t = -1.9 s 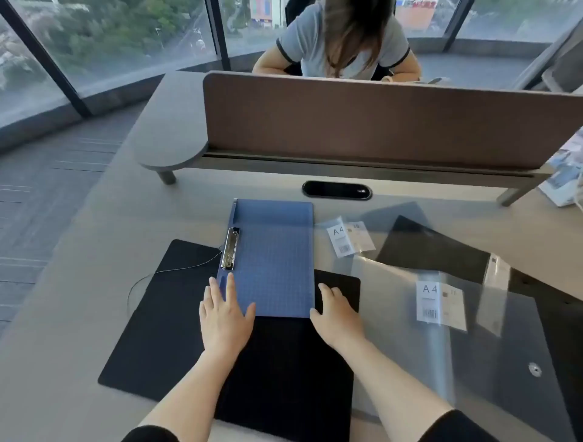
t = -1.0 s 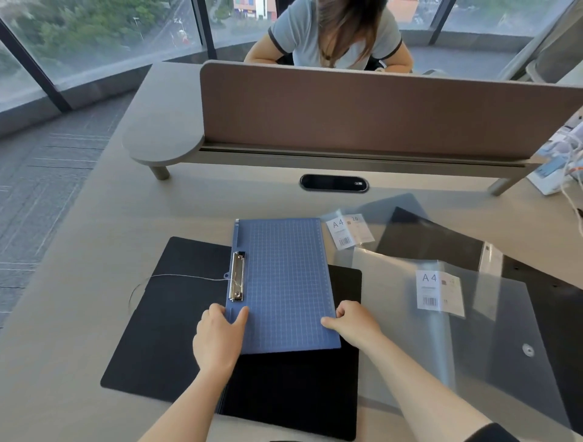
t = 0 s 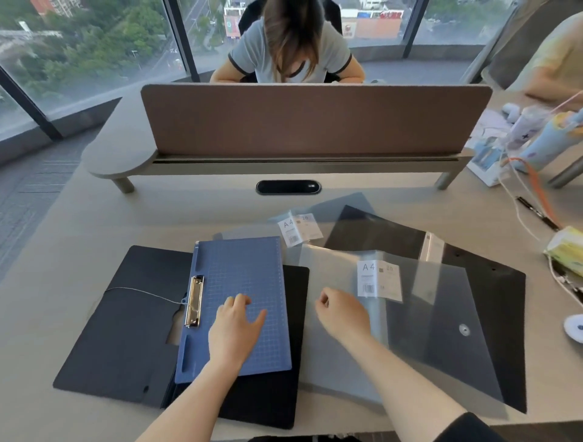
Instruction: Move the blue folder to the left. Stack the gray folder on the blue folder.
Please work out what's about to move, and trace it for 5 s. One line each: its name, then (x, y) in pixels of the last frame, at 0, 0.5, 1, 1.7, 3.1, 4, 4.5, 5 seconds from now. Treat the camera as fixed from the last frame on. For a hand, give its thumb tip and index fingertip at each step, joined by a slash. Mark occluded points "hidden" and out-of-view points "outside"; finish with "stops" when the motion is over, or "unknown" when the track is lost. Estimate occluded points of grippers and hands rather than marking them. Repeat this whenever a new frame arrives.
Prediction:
translucent gray folder: (383, 324) (383, 324) (383, 322) (400, 307) (293, 276) (273, 318) stops
left hand: (263, 307)/(249, 300) (363, 304)/(346, 280) (380, 315)/(360, 288) (417, 289)/(382, 254) (247, 226)/(253, 220) (239, 284)/(231, 284) (285, 309)/(279, 278) (304, 327)/(301, 289)
right hand: (320, 298)/(323, 307) (386, 264)/(389, 247) (386, 258)/(384, 247) (402, 224)/(402, 218) (347, 232)/(330, 235) (312, 298)/(312, 313) (309, 300)/(331, 315) (324, 299)/(327, 308)

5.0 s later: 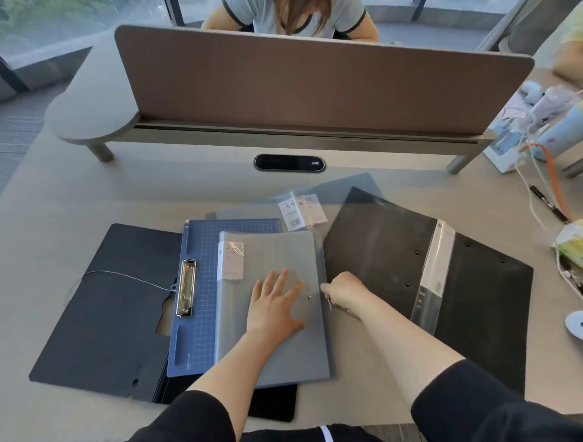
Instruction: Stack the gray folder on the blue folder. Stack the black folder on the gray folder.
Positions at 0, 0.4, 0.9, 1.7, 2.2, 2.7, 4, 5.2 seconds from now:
translucent gray folder: (271, 305) (270, 303) (270, 303) (270, 303) (272, 305) (272, 308) (222, 287) (222, 287)
left hand: (303, 319)/(301, 278) (303, 318)/(292, 274) (306, 316)/(293, 273) (304, 319)/(291, 273) (287, 307)/(272, 276) (233, 293)/(225, 301) (312, 269)/(304, 250) (434, 295)/(412, 254)
right hand: (326, 290)/(329, 300) (304, 284)/(310, 291) (307, 303)/(300, 293) (327, 281)/(322, 280) (336, 274)/(327, 274) (333, 304)/(332, 309) (376, 270)/(369, 261) (447, 239)/(443, 221)

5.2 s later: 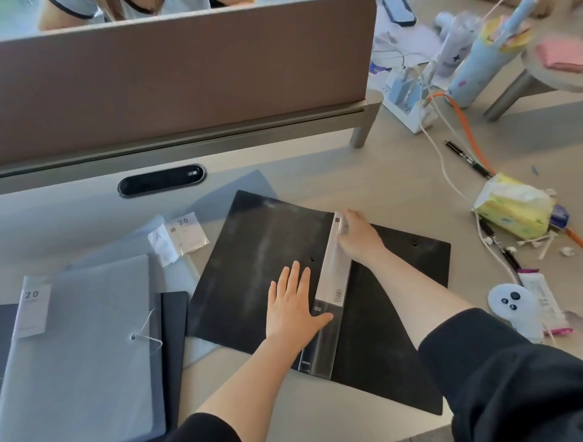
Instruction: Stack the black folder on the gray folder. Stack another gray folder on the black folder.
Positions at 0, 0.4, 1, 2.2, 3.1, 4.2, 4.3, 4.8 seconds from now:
black binder with white spine label: (330, 293) (328, 295) (274, 310) (102, 307) (101, 361) (104, 354) stops
translucent gray folder: (187, 251) (187, 251) (187, 251) (187, 251) (187, 251) (187, 251) (187, 251) (196, 272)
left hand: (331, 306)/(306, 261) (331, 302)/(301, 253) (297, 301)/(259, 246) outside (23, 357)/(10, 344) (187, 330)/(177, 297) (202, 327)/(187, 291) (222, 310)/(196, 272)
right hand: (343, 234)/(341, 212) (338, 208)/(339, 198) (282, 193)/(284, 178) (180, 271)/(177, 261) (139, 348)/(155, 325) (200, 286)/(203, 258) (198, 278)/(199, 246) (172, 245)/(165, 213)

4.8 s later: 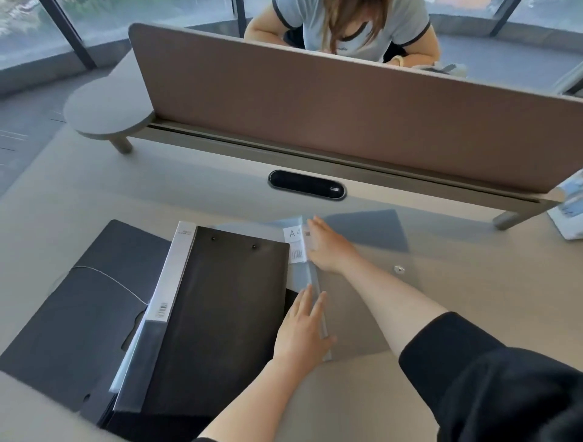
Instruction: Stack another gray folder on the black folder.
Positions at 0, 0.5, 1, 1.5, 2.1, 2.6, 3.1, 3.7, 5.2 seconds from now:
translucent gray folder: (319, 283) (318, 281) (333, 293) (373, 311) (449, 324) (545, 323) (465, 336) (374, 363) (358, 358)
left hand: (336, 330)/(323, 284) (332, 331)/(320, 289) (338, 322)/(318, 277) (372, 334)/(344, 286) (421, 330)/(419, 352) (486, 301)/(468, 321) (415, 281)/(418, 281) (332, 311)/(331, 322) (349, 372)/(359, 330)
right hand: (308, 249)/(309, 218) (310, 233)/(304, 209) (328, 231)/(336, 224) (387, 244)/(393, 225) (473, 264)/(482, 241) (545, 288)/outside (517, 330)/(503, 325) (423, 362)/(424, 375) (411, 363)/(405, 366)

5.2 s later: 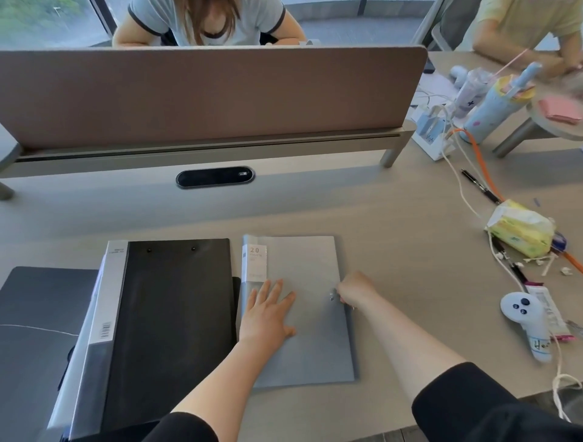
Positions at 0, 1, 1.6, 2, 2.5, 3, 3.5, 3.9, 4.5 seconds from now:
black binder with white spine label: (162, 330) (162, 330) (162, 330) (162, 330) (162, 330) (162, 330) (162, 330) (162, 330) (157, 419)
translucent gray folder: (296, 308) (295, 309) (295, 309) (296, 312) (281, 310) (188, 322) (160, 327) stops
left hand: (294, 324)/(294, 286) (293, 323)/(293, 285) (282, 319)/(267, 280) (266, 306)/(245, 304) (240, 288)/(237, 290) (137, 305)/(135, 308) (106, 319)/(100, 315) (104, 311)/(80, 315) (118, 309)/(107, 318)
right hand: (342, 295)/(338, 301) (345, 295)/(345, 302) (354, 281)/(352, 287) (357, 302)/(352, 308) (332, 299)/(334, 306) (251, 296)/(256, 305) (231, 303)/(228, 313) (222, 293)/(225, 308) (217, 299)/(227, 303)

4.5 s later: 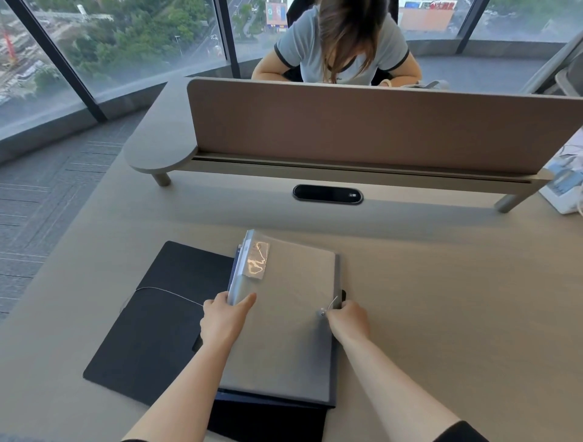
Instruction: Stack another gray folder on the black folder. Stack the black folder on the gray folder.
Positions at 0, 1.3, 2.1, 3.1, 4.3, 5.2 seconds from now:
blue clipboard folder: hidden (291, 400) (348, 359) (354, 346) stops
translucent gray folder: hidden hidden (359, 276) (363, 353) stops
black binder with white spine label: (273, 402) (339, 411) (417, 413) (375, 369) stops
translucent gray folder: (282, 319) (347, 325) (418, 330) (419, 316) stops
black folder with elastic cord: (173, 330) (173, 330) (173, 330) (173, 330) (279, 336) (273, 321)
left hand: (254, 294)/(238, 299) (311, 306)/(298, 301) (375, 329)/(355, 305) (301, 333)/(284, 318) (290, 324)/(280, 303) (292, 317)/(286, 337)
right hand: (327, 306)/(333, 312) (390, 318)/(388, 328) (438, 316)/(442, 327) (410, 291)/(408, 277) (302, 270)/(305, 268) (298, 233)/(301, 239)

